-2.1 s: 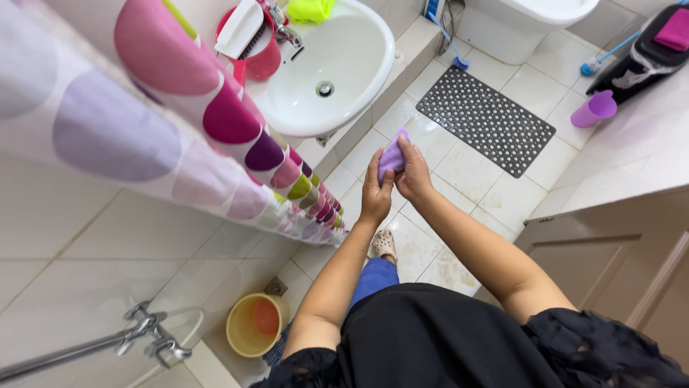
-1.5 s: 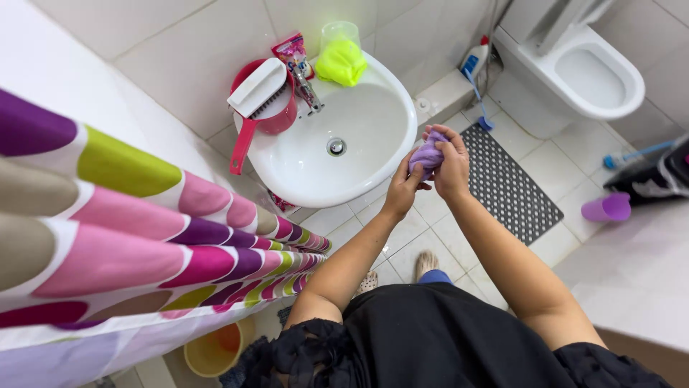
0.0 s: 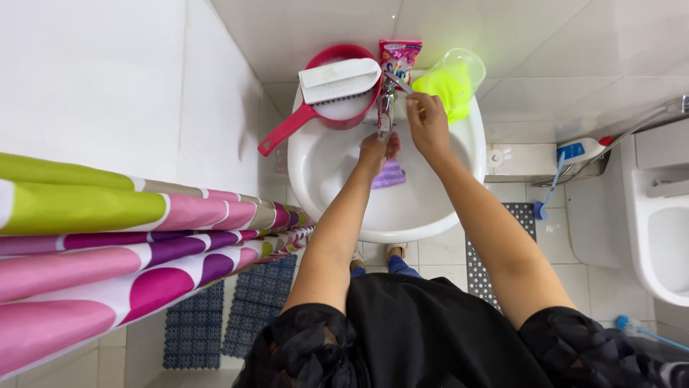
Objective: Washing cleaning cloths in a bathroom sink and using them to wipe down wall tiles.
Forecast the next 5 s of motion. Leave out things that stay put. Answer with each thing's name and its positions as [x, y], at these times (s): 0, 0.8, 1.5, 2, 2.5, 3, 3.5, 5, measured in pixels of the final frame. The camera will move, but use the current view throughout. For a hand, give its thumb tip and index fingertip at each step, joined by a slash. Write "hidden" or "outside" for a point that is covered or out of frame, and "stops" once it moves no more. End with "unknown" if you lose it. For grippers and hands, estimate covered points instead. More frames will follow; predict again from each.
purple striped cloth: [389, 175] [389, 175] [389, 175] [389, 175] [389, 175] [345, 166] [350, 151] [363, 149]
chrome faucet lever: [398, 82] [354, 70] [354, 70] [354, 70] [354, 70] [354, 70] [354, 70] [359, 73]
left hand: [390, 129]/[395, 135] [343, 146]/[318, 121] [310, 142]/[306, 136] [325, 140]/[328, 135] [360, 110]/[367, 127] [336, 150]/[332, 146] [344, 145]/[349, 152] [358, 112]/[364, 117]
right hand: [403, 107]/[404, 101] [346, 127]/[346, 125] [306, 126]/[308, 129] [350, 128]/[349, 123] [355, 140]/[343, 143] [351, 155]/[357, 146] [360, 132]/[356, 124] [362, 86]/[365, 69]

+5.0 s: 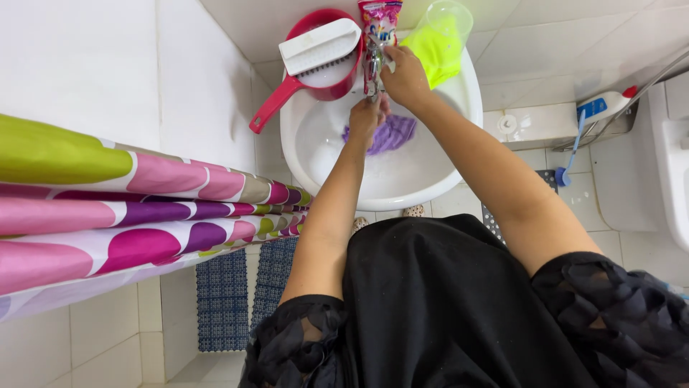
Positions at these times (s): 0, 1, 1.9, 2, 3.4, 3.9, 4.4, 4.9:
purple striped cloth: [388, 134] [385, 115] [401, 109] [399, 120] [372, 113] [372, 113] [383, 116] [361, 96]
chrome faucet lever: [381, 52] [383, 17] stops
left hand: [380, 94]/[386, 99] [382, 104]/[373, 101] [414, 94]/[403, 105] [394, 87]/[388, 97] [361, 83]/[361, 79] [336, 94]/[336, 92] [375, 116]/[366, 114] [347, 83]/[350, 71]
right hand: [385, 65]/[386, 46] [391, 114]/[394, 104] [394, 88]/[389, 94] [388, 97]/[383, 107] [369, 83]/[363, 84] [338, 89]/[341, 94] [374, 106]/[379, 102] [372, 92]/[366, 107]

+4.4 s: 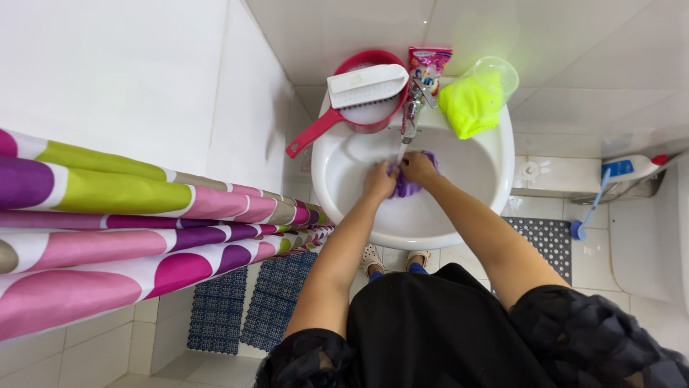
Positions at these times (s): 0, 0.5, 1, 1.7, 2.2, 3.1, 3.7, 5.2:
purple striped cloth: [407, 181] [390, 168] [399, 166] [405, 159] [397, 160] [388, 163] [385, 165] [397, 177]
left hand: [398, 176]/[389, 172] [377, 149]/[381, 138] [400, 167]/[381, 169] [415, 155]/[403, 163] [385, 155]/[380, 148] [385, 146]/[385, 152] [391, 177]/[373, 148] [383, 157]/[385, 157]
right hand: [398, 165]/[403, 161] [400, 158]/[391, 168] [411, 142]/[405, 147] [394, 142]/[387, 142] [392, 152]/[394, 146] [388, 135]/[384, 132] [381, 150]/[381, 146] [407, 158]/[406, 147]

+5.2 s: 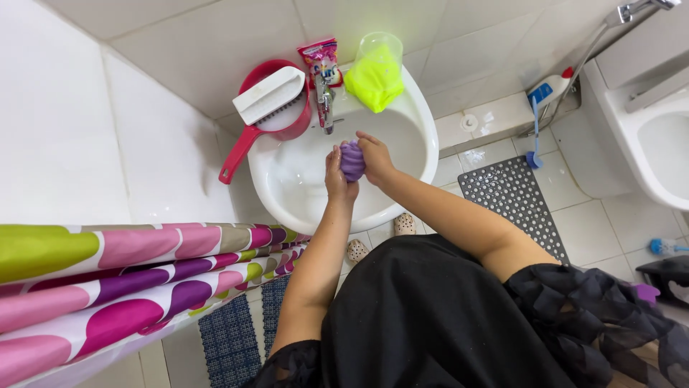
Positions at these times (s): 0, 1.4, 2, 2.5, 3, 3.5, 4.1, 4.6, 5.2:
purple striped cloth: [351, 161] hidden hidden [504, 178] [630, 217] outside outside outside [681, 201]
left hand: [335, 148]/[339, 147] [385, 179]/[385, 181] [403, 159]/[399, 159] [504, 174]/[506, 159] [609, 205]/[614, 195] [688, 207]/[685, 198] outside outside outside
right hand: [359, 142]/[355, 132] [353, 200]/[347, 194] [352, 193]/[346, 188] [536, 167]/[511, 165] [655, 229]/[659, 226] outside outside outside outside

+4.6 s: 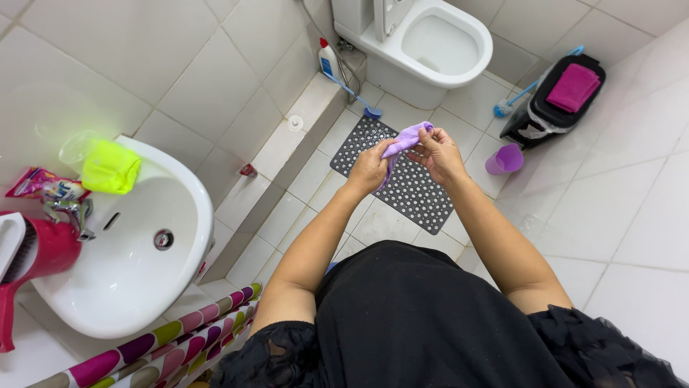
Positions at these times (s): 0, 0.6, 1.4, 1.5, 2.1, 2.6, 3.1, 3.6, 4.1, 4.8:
purple striped cloth: [404, 142] [363, 158] [172, 219] [158, 229] [105, 277] [69, 243] [80, 188] [71, 249] [29, 207] [109, 164]
neon yellow cloth: [110, 168] [110, 168] [110, 168] [110, 168] [110, 168] [110, 168] [110, 168] [110, 168] [123, 217] [162, 227]
clear plastic container: [82, 150] [82, 150] [82, 150] [82, 150] [82, 150] [76, 154] [61, 172] [46, 238] [6, 212] [93, 167]
left hand: [387, 155]/[397, 140] [351, 151]/[354, 141] [151, 253]/[131, 235] [136, 263]/[132, 251] [62, 293]/[57, 295] [31, 258]/[20, 265] [5, 222]/outside outside/[15, 276] outside [81, 217]/[100, 218]
right hand: [423, 129]/[424, 132] [369, 158]/[383, 145] [136, 234]/[130, 224] [111, 244]/[108, 234] [71, 203]/[66, 167] [53, 180]/[38, 146] [42, 175]/[33, 196] [75, 203]/[98, 213] [109, 225]/[95, 217] [137, 227]/[126, 224]

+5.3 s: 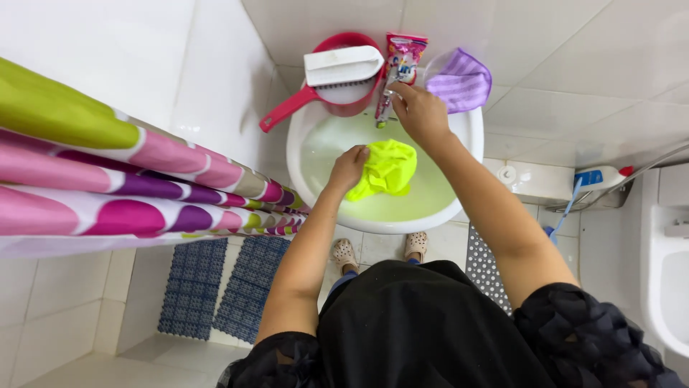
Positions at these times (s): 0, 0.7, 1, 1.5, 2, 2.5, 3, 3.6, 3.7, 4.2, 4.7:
neon yellow cloth: [384, 169] [359, 169] [352, 170] [348, 152] [362, 172] [371, 169] [361, 158] [341, 152] [332, 152] [385, 143] [351, 157]
chrome faucet lever: [392, 84] [361, 71] stops
left hand: [368, 151]/[366, 146] [366, 124]/[371, 132] [370, 141]/[378, 144] [320, 132]/[325, 126] [360, 164]/[356, 131] [390, 191]/[381, 155] [363, 133]/[355, 131] [343, 141]/[331, 136] [326, 126]/[313, 122] [357, 177]/[351, 147] [361, 136]/[353, 133]
right hand: [393, 92]/[393, 85] [374, 113]/[377, 111] [368, 170]/[377, 168] [370, 158]/[386, 138] [374, 157]/[368, 152] [389, 143]/[376, 143] [373, 133]/[362, 139] [343, 157]/[350, 141] [331, 185]/[338, 173] [416, 127]/[405, 118] [376, 140]/[366, 143]

